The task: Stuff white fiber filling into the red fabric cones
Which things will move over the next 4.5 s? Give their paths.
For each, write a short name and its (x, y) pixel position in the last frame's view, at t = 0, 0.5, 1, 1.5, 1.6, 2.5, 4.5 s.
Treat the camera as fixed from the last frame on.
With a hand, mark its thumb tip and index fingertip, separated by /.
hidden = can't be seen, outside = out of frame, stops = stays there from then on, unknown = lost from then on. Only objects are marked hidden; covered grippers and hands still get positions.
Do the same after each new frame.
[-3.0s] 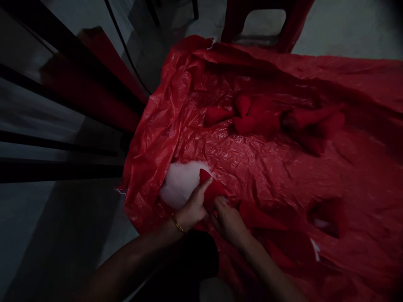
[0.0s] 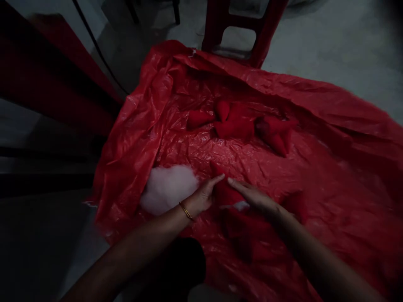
red fabric cone: (225, 191) (204, 183) (192, 186) (208, 191) (211, 194) (263, 202) (263, 202)
red fabric cone: (287, 136) (287, 136) (287, 136) (287, 136) (287, 136) hidden (291, 127)
left hand: (221, 173)/(226, 176) (204, 172)/(209, 175) (188, 173)/(193, 176) (213, 186)/(218, 188) (219, 193)/(222, 190) (231, 217)/(233, 215) (237, 220)/(242, 204)

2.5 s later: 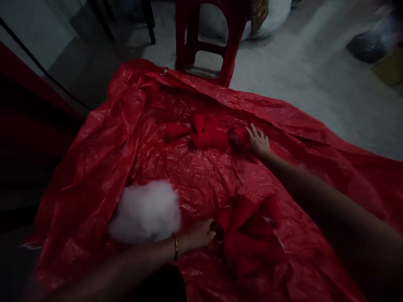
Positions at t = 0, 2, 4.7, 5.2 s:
red fabric cone: (247, 146) (246, 144) (160, 201) (158, 203)
red fabric cone: hidden (257, 137) (202, 175) (202, 175)
left hand: (212, 232)/(215, 229) (218, 235)/(222, 216) (166, 184)/(170, 187) (168, 189)/(170, 190)
right hand: (243, 143)/(245, 131) (245, 153)/(253, 141) (180, 217)/(171, 214) (174, 219)/(166, 212)

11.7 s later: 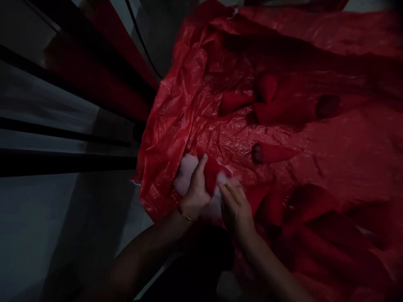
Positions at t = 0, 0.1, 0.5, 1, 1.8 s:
red fabric cone: (213, 172) (213, 173) (215, 168) (222, 171) hidden
white fiber filling: (224, 180) (228, 178) (195, 178) stops
left hand: (210, 161)/(208, 158) (214, 161)/(212, 160) (227, 166)/(221, 164) (225, 166)/(223, 165) unknown
right hand: (226, 197)/(216, 181) (226, 193)/(218, 177) (219, 191)/(210, 180) unknown

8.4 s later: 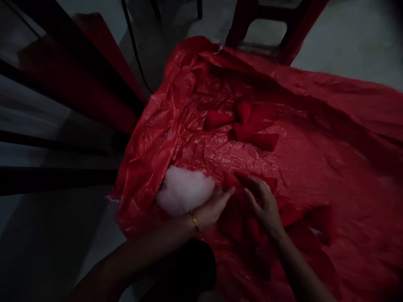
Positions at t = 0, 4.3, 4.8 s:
red fabric cone: (234, 188) (202, 188) (207, 188)
left hand: (234, 187)/(234, 179) (207, 177)/(204, 168) (210, 178)/(205, 171)
right hand: (244, 189)/(245, 177) (212, 208)/(203, 205) unknown

